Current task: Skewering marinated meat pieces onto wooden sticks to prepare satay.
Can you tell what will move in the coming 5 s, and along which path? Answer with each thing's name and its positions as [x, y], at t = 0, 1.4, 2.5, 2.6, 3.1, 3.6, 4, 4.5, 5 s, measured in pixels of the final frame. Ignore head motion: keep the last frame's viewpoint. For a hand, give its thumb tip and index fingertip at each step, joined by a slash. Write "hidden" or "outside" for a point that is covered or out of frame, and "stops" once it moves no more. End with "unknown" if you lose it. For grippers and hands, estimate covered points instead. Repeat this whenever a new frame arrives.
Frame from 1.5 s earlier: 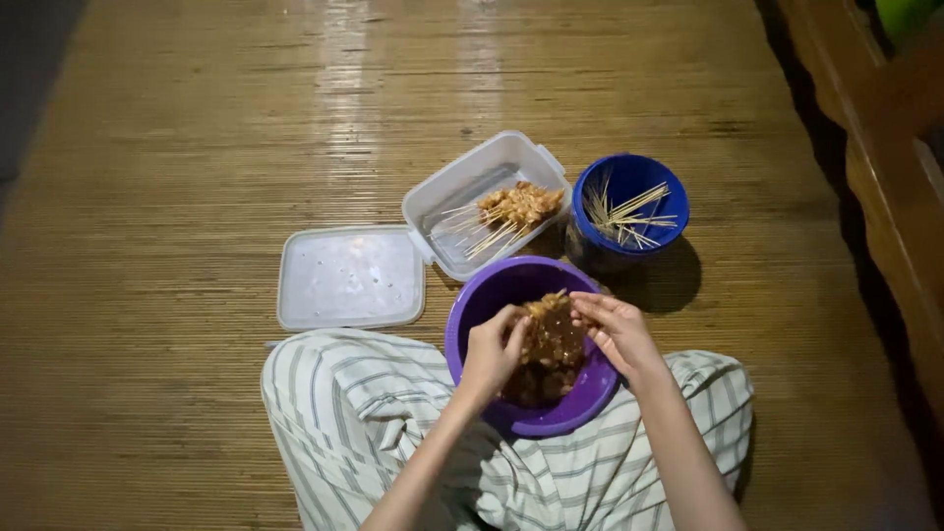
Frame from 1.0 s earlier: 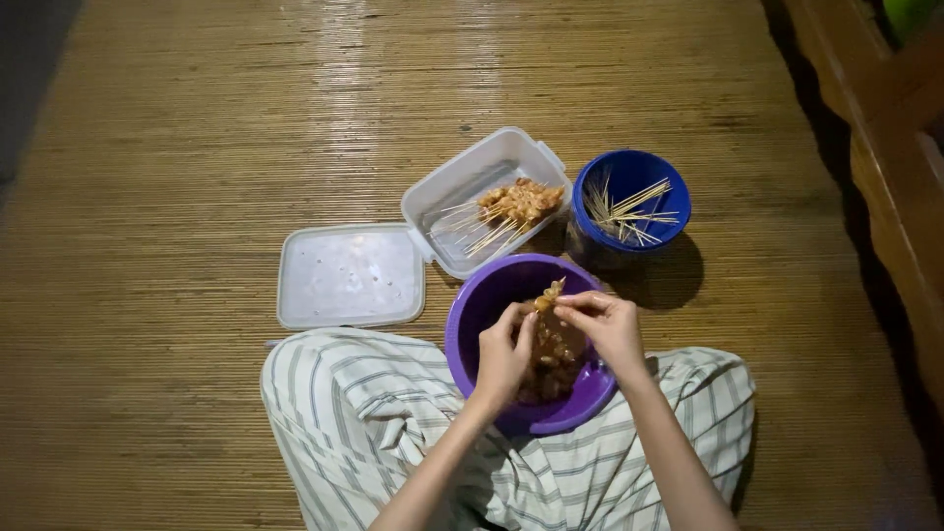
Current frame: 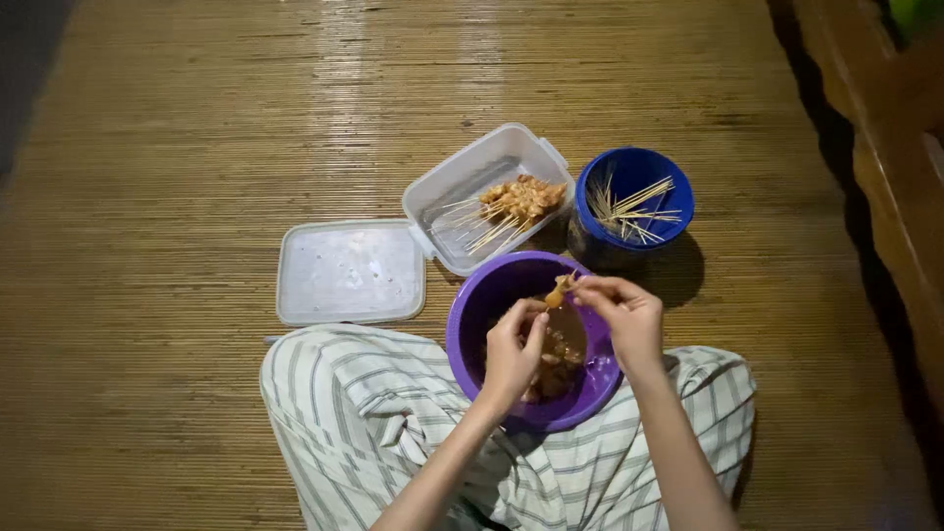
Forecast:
wooden satay skewer: [541, 307] [551, 310] [554, 321] [551, 316] [540, 306] [519, 310] [525, 317] [534, 324] [537, 324]
marinated meat piece: [566, 282] [599, 296] hidden hidden [559, 282] [535, 297] [543, 304] [555, 313] [558, 310]
left hand: [546, 317]/[548, 308] [543, 335]/[555, 310] [551, 325]/[547, 326] [545, 322]/[543, 322] [539, 310]/[534, 303] [510, 329]/[509, 316] [517, 333]/[512, 326] [524, 345]/[521, 330] [527, 340]/[526, 326]
right hand: [580, 296]/[578, 284] [615, 290]/[611, 278] [598, 259]/[582, 271] [588, 263]/[575, 281] [579, 289]/[570, 278] [546, 360]/[546, 351] [583, 292]/[577, 277] [591, 296]/[585, 285] [591, 287]/[577, 287]

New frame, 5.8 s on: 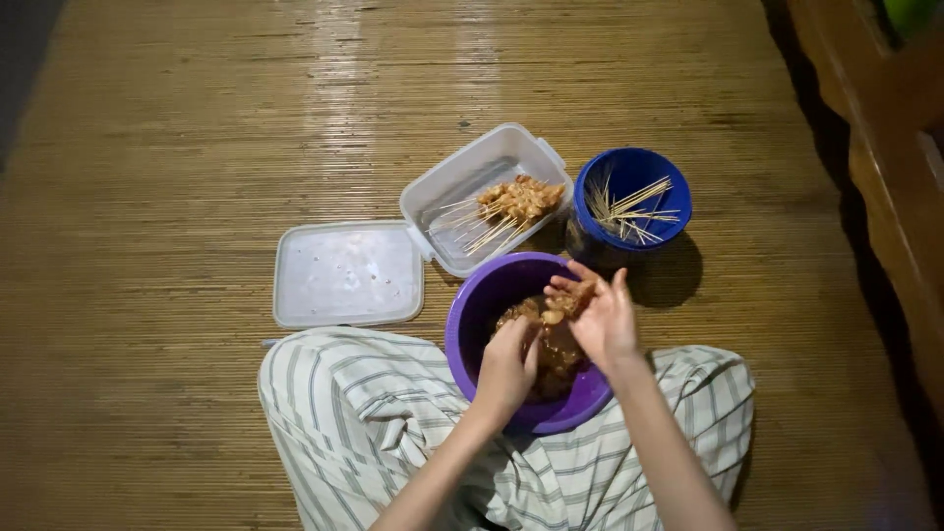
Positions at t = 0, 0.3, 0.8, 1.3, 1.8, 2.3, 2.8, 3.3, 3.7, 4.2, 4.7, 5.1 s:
wooden satay skewer: [544, 322] [549, 322] [544, 315] [483, 212] [477, 200] [472, 187] stops
wooden satay skewer: hidden hidden hidden hidden hidden [602, 188] [519, 309] [532, 330] [532, 328] [530, 322] [517, 320] [495, 306]
marinated meat piece: hidden hidden hidden hidden hidden hidden [537, 316] [553, 304] [555, 301] [548, 292] [529, 301] [507, 294]
left hand: [537, 336]/[532, 327] [543, 328]/[540, 335] [542, 325]/[537, 324] [485, 214]/[487, 202] [608, 175]/[602, 170] [599, 171]/[591, 164] [524, 300]/[526, 292] [531, 335]/[530, 325] [537, 332]/[534, 321] [528, 324]/[526, 322] [519, 313]/[519, 312] [495, 306]/[493, 303]
right hand: [619, 268]/[568, 264] [596, 274]/[580, 286] [631, 268]/[578, 281] [523, 370]/[536, 305] [528, 374]/[537, 308] [533, 366]/[544, 340] [541, 322]/[536, 313] [567, 301]/[560, 289] [571, 294]/[559, 287] [567, 286]/[557, 280] [551, 287]/[537, 289] [489, 350]/[488, 339]

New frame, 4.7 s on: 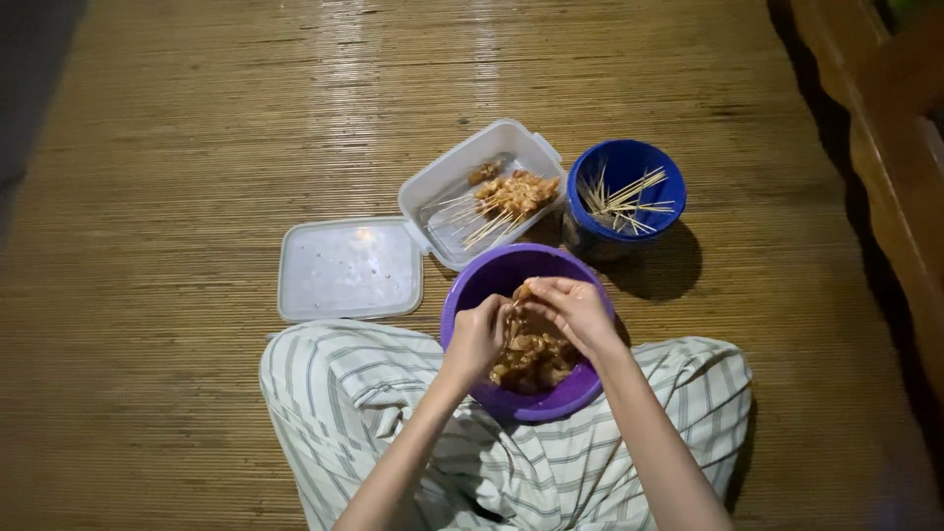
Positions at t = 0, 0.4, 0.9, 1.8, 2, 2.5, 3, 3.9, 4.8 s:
wooden satay skewer: [507, 314] [487, 300] [505, 319] [529, 317] [529, 317] [542, 325] [542, 331] [528, 319] [540, 319]
marinated meat piece: [521, 295] [499, 288] [518, 308] [544, 304] [543, 307] [551, 314] [552, 324] [546, 313] [552, 310]
marinated meat piece: hidden hidden [534, 296] [561, 294] [560, 293] [562, 296] [558, 307] [565, 305] [566, 295]
left hand: [509, 306]/[509, 306] [487, 301]/[485, 298] [509, 322]/[505, 312] [532, 320]/[532, 307] [523, 323]/[526, 306] [539, 333]/[541, 317] [541, 333]/[543, 329] [525, 342]/[528, 320] [544, 323]/[536, 321]
right hand: [541, 281]/[529, 283] [484, 344]/[483, 334] [545, 296]/[533, 287] [571, 283]/[541, 285] [577, 294]/[561, 288] [575, 297]/[572, 287] [570, 312]/[566, 303] [580, 303]/[577, 290] [596, 290]/[576, 279]

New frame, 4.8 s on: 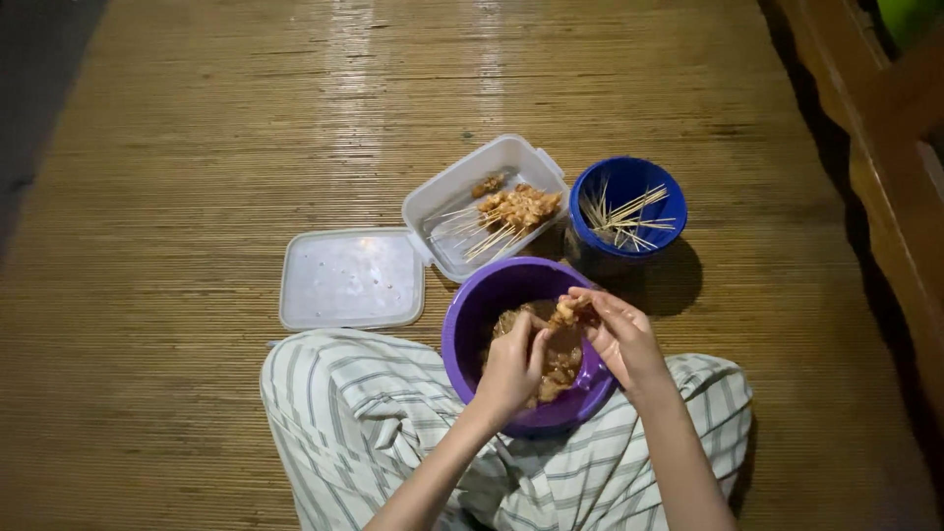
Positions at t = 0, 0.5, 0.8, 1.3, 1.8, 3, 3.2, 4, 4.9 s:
wooden satay skewer: [544, 329] [537, 332] [539, 329] [549, 332] [550, 331] [515, 324] [516, 331] [522, 334] [553, 329]
marinated meat piece: [569, 305] [581, 316] [579, 310] [568, 310] [573, 307] [534, 308] [540, 319] [543, 332] hidden
marinated meat piece: hidden hidden hidden hidden hidden [549, 329] [560, 314] [583, 325] hidden
left hand: [548, 333]/[540, 331] [538, 348]/[541, 331] [538, 350]/[539, 322] [549, 332]/[545, 328] [545, 337]/[540, 339] [513, 329]/[505, 325] [514, 335]/[509, 329] [519, 348]/[516, 328] [551, 330]/[546, 328]
right hand: [600, 301]/[580, 290] [602, 307]/[597, 299] [598, 300]/[596, 292] [591, 311]/[574, 296] [597, 270]/[581, 289] [548, 331]/[536, 329] [574, 318]/[564, 310] [591, 325]/[582, 314] [648, 272]/[590, 290]

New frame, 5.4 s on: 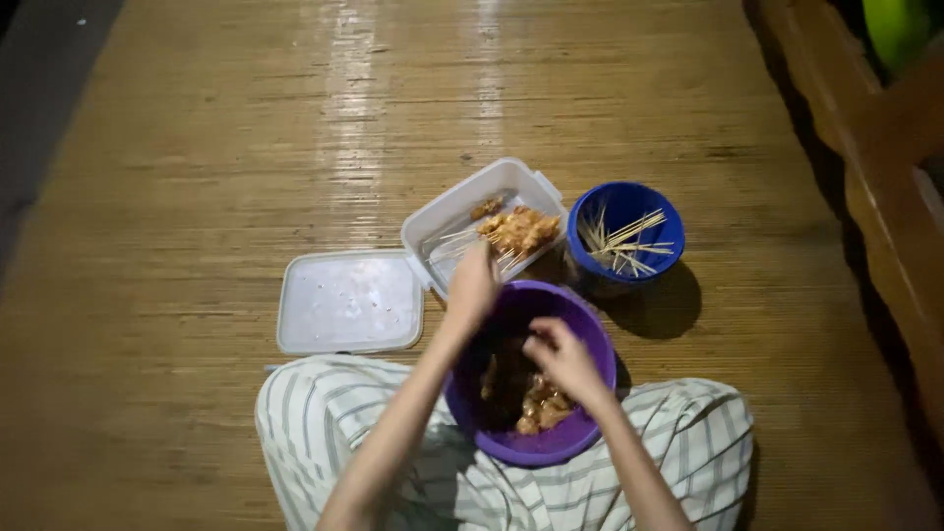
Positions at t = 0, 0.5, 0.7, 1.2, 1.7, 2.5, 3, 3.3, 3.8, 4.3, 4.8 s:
bare wooden skewer: hidden hidden hidden [596, 216] [574, 218] [525, 337] [501, 333] [506, 330] [596, 241] hidden hidden
marinated meat piece: hidden hidden hidden hidden hidden [569, 320] [549, 339] [537, 346] hidden hidden hidden
left hand: [491, 258]/[488, 252] [567, 192]/[572, 181] [594, 201]/[590, 199] [589, 197]/[599, 182] [591, 207]/[556, 201] [531, 327]/[548, 320] [480, 278]/[484, 267] [481, 275]/[483, 261] [609, 214]/[606, 202] [581, 199]/[576, 198] [589, 205]/[586, 205]
right hand: [529, 343]/[535, 324] [520, 401]/[536, 352] [523, 391]/[532, 345] [522, 393]/[529, 349] [487, 400]/[479, 379] [582, 319]/[576, 305] [569, 337]/[559, 329] [553, 345]/[545, 339] [535, 375]/[522, 365] [549, 367]/[537, 355] [541, 360]/[535, 355]

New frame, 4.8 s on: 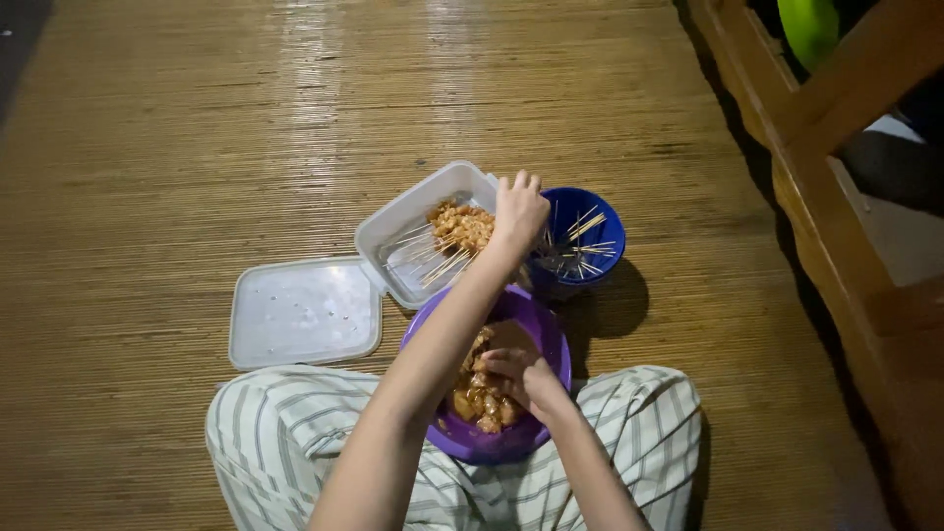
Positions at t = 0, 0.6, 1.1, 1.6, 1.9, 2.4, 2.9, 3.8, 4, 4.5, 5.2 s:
wooden satay skewer: [543, 232] [457, 343] [451, 361] [448, 357] [453, 347] [432, 331] [451, 350] [478, 355] stops
marinated meat piece: hidden [510, 339] [507, 341] [503, 343] [493, 334] [447, 318] [463, 337] [488, 346] [481, 342] stops
left hand: [537, 207]/[534, 206] [465, 332]/[469, 321] [465, 364]/[469, 351] [460, 357]/[460, 345] [458, 349]/[457, 342] [437, 330]/[435, 329] [452, 360]/[451, 347] [474, 373]/[475, 358] [469, 368]/[470, 353] [464, 360]/[465, 354] [474, 360]/[475, 351]
right hand: [495, 360]/[490, 356] [528, 340]/[519, 332] [520, 345]/[514, 333] [515, 340]/[505, 331] [510, 328]/[491, 322] [474, 316]/[465, 314] [494, 337]/[488, 332] [523, 328]/[519, 323] [506, 340]/[499, 334] [519, 333]/[502, 328] [500, 347]/[496, 338]

